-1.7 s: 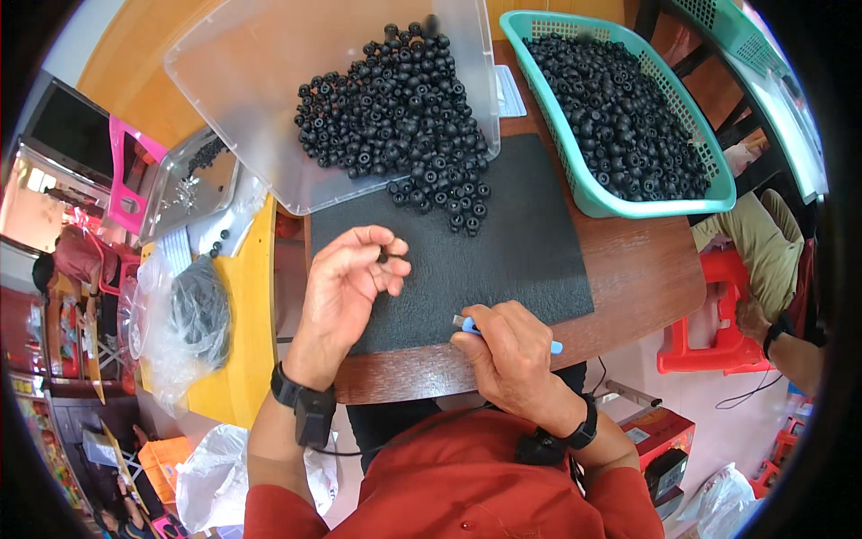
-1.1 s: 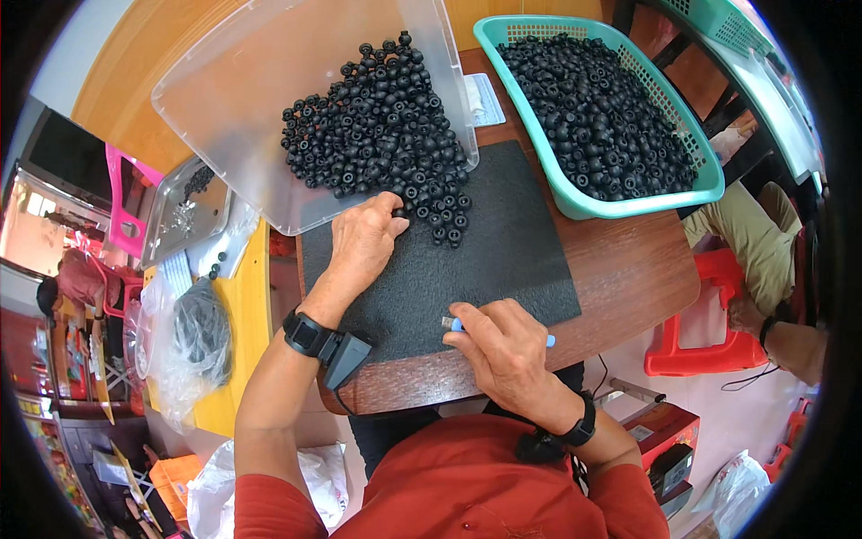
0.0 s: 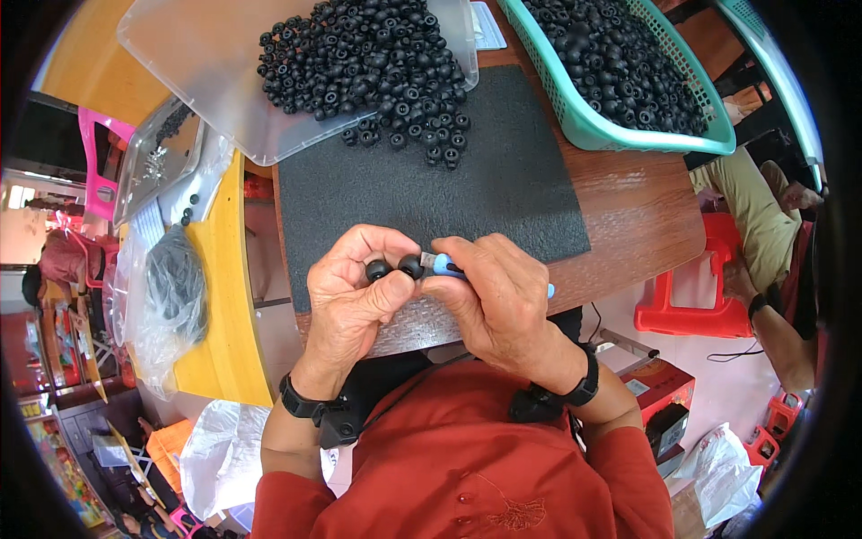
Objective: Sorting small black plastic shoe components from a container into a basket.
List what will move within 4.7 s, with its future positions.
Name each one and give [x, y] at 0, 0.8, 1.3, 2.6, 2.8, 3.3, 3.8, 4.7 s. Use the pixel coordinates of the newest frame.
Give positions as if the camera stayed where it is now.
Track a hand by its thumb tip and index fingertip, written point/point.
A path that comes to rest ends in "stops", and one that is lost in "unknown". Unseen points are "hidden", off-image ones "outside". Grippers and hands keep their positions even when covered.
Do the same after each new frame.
blue utility knife: [444, 265] [441, 283] [454, 273] [458, 257] [460, 248] [458, 251] [452, 263] [448, 278]
small black plastic bead: [379, 269] [384, 286] hidden hidden hidden hidden hidden hidden
small black plastic bead: [411, 267] [418, 289] [384, 251] [372, 218] [386, 253] [407, 287] [409, 301] [416, 312]
small black plastic bead: hidden hidden hidden [386, 200] [401, 230] [421, 259] [426, 266] [430, 272]
left hand: [407, 280]/[408, 245] [413, 302]/[417, 273] [371, 237]/[390, 231] [370, 174]/[388, 187] [381, 203]/[405, 218] [401, 245]/[430, 239] [407, 259]/[429, 247] [412, 266]/[439, 267]
right hand: [428, 281]/[445, 250] [424, 299]/[446, 277] [436, 287]/[454, 270] [441, 271]/[462, 257] [439, 263]/[461, 248] [434, 268]/[457, 250] [428, 284]/[453, 254] [430, 292]/[454, 273]

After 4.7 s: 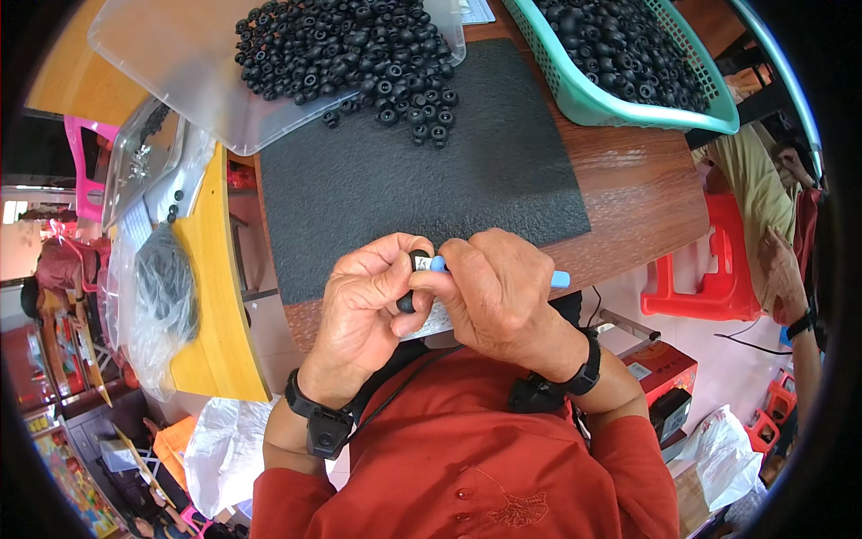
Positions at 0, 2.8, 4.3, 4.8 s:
blue utility knife: [439, 264] [501, 219] [432, 249] [428, 261]
small black plastic bead: [331, 119] [331, 119] [391, 259] [397, 266]
left hand: [398, 253]/[429, 252] [239, 238]/[229, 210] [378, 259]/[398, 239] [389, 275]/[404, 253]
right hand: [420, 279]/[445, 258] [483, 228]/[503, 218] [401, 278]/[431, 240] [403, 281]/[431, 250]

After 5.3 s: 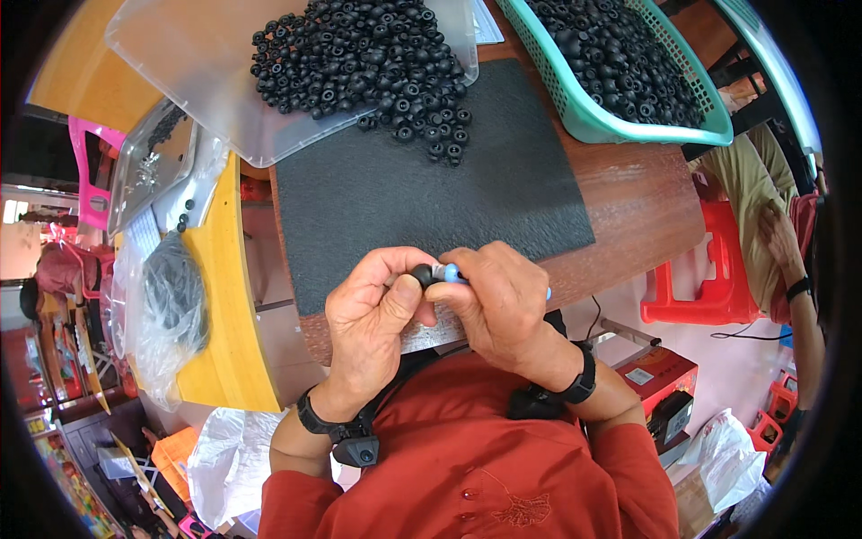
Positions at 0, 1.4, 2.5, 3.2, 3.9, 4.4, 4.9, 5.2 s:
blue utility knife: [451, 274] [463, 251] [456, 266] [468, 251] [472, 238] [466, 242] [468, 244] [491, 232]
small black plastic bead: [366, 123] hidden [441, 271] [433, 261] hidden hidden hidden [419, 187]
left hand: [412, 277]/[428, 261] [366, 144]/[363, 150] [416, 252]/[440, 255] [394, 240]/[429, 258] [433, 140]/[411, 135] [422, 146]/[421, 123] [437, 171]/[419, 159] [446, 196]/[443, 175]
right hand: [426, 291]/[450, 266] [444, 265]/[464, 247] [430, 280]/[463, 255] [452, 265]/[468, 246] [456, 251]/[473, 231] [452, 256]/[469, 236] [452, 257]/[471, 240] [476, 244]/[493, 229]

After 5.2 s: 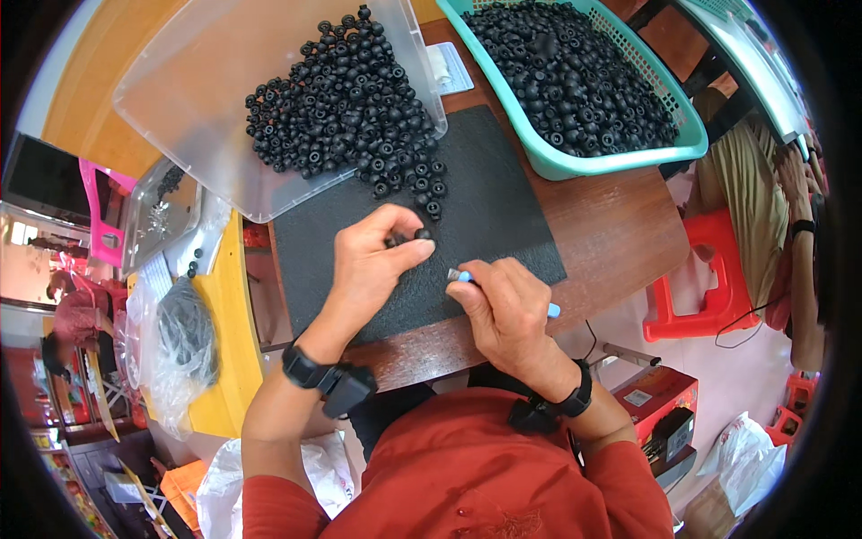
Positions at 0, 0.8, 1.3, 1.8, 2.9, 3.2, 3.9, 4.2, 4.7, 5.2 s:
blue utility knife: [465, 276] [435, 315] [432, 319] [443, 318] [470, 294] [465, 297] [504, 278] [501, 277] [498, 277] [482, 288]
small black plastic bead: [395, 241] [370, 327] [374, 327] [374, 331] hidden hidden hidden hidden hidden hidden
small black plastic bead: [423, 236] [408, 322] [410, 324] [407, 326] hidden hidden hidden hidden hidden hidden
left hand: [425, 244]/[422, 226] [406, 339]/[404, 301] [408, 333]/[410, 304] [404, 336]/[403, 305] [551, 55]/[550, 88] outside [703, 419]/[708, 416] [707, 384]/[712, 378] [707, 372]/[711, 360] [581, 473]/[597, 461]
right hand: [451, 288]/[466, 273] [413, 336]/[433, 303] [417, 334]/[436, 313] [416, 340]/[438, 311] [456, 301]/[479, 298] [452, 306]/[475, 300] [493, 283]/[501, 273] [495, 282]/[503, 270] [492, 280]/[500, 271] [470, 295]/[484, 284]

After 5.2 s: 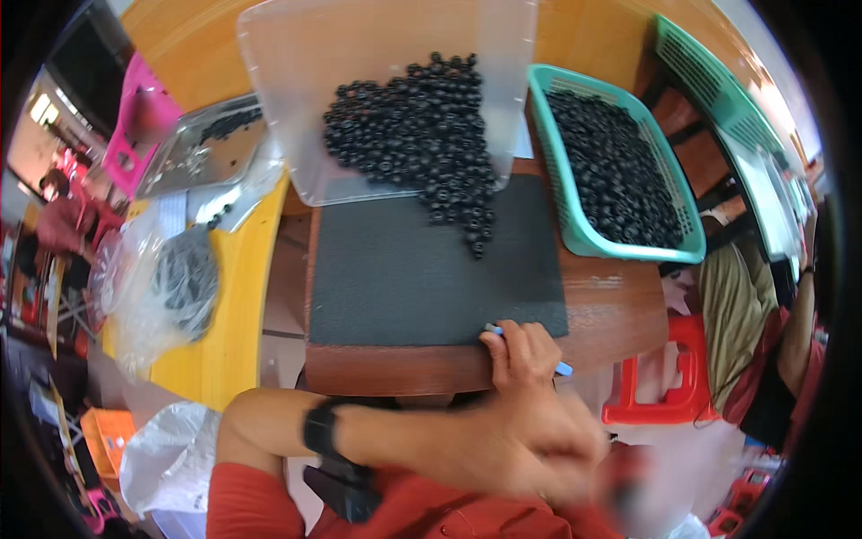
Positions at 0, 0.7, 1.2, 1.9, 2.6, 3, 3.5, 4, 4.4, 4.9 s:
blue utility knife: [498, 330] [479, 331] [474, 332] [480, 330] [465, 347] [456, 356] [466, 345] [483, 342] [486, 339] [486, 333]
small black plastic bead: hidden hidden hidden [438, 326] [446, 344] [443, 348] [447, 342] [411, 291] hidden hidden
small black plastic bead: hidden hidden hidden [423, 206] [423, 206] [423, 206] [423, 206] [423, 206] [424, 226] [426, 254]
left hand: [576, 482]/[588, 475] [422, 219]/[424, 201] [430, 232]/[425, 215] [428, 318]/[444, 313] [440, 340]/[452, 330] [436, 341]/[449, 336] [440, 340]/[451, 330] [408, 258]/[424, 268] [418, 213]/[406, 202] [423, 247]/[426, 250]
right hand: [486, 334]/[502, 327] [468, 336]/[487, 336] [461, 340]/[481, 340] [456, 343]/[480, 324] [439, 356]/[469, 337] [436, 360]/[462, 345] [440, 355]/[467, 335] [465, 347]/[484, 338] [472, 342]/[488, 333] [467, 339]/[487, 329]

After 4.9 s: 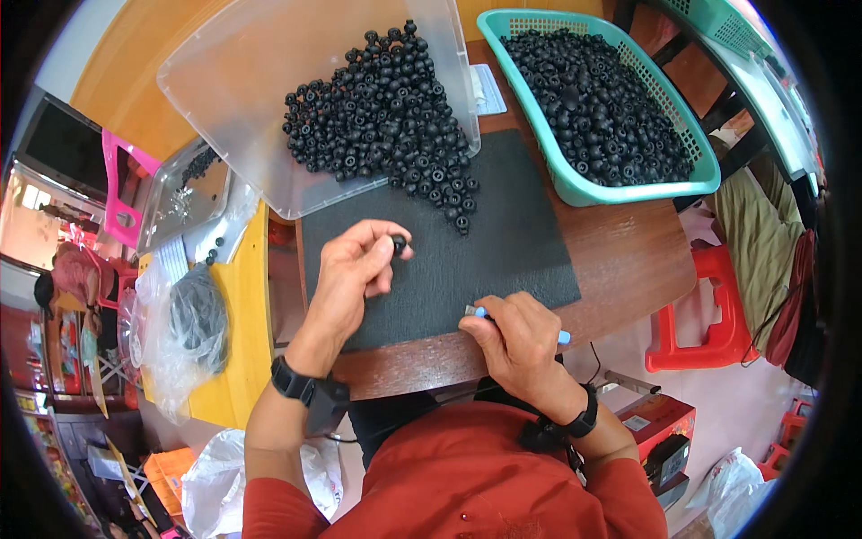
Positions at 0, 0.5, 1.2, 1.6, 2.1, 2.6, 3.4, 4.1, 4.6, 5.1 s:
blue utility knife: [481, 313] [450, 325] [449, 336] [451, 346] [451, 335] [474, 332] [491, 314] [459, 323] [458, 327] [472, 333]
small black plastic bead: [397, 244] [416, 335] [425, 341] [426, 345] [428, 338] [401, 289] hidden hidden hidden hidden
small black plastic bead: [462, 224] [462, 224] [462, 224] [462, 224] [462, 224] [462, 224] [444, 256] [437, 328] [439, 330] [430, 335]
left hand: [395, 236]/[402, 237] [401, 325]/[421, 310] [414, 335]/[429, 322] [413, 337]/[432, 328] [420, 334]/[432, 319] [407, 243]/[418, 262] [438, 254]/[439, 252] [422, 322]/[436, 311] [421, 317]/[439, 319] [416, 326]/[433, 321]
right hand: [461, 323]/[481, 308] [428, 343]/[450, 316] [427, 350]/[452, 327] [427, 356]/[451, 338] [427, 354]/[452, 324] [453, 344]/[477, 328] [470, 324]/[493, 311] [434, 340]/[460, 315] [437, 340]/[464, 322] [446, 349]/[471, 322]

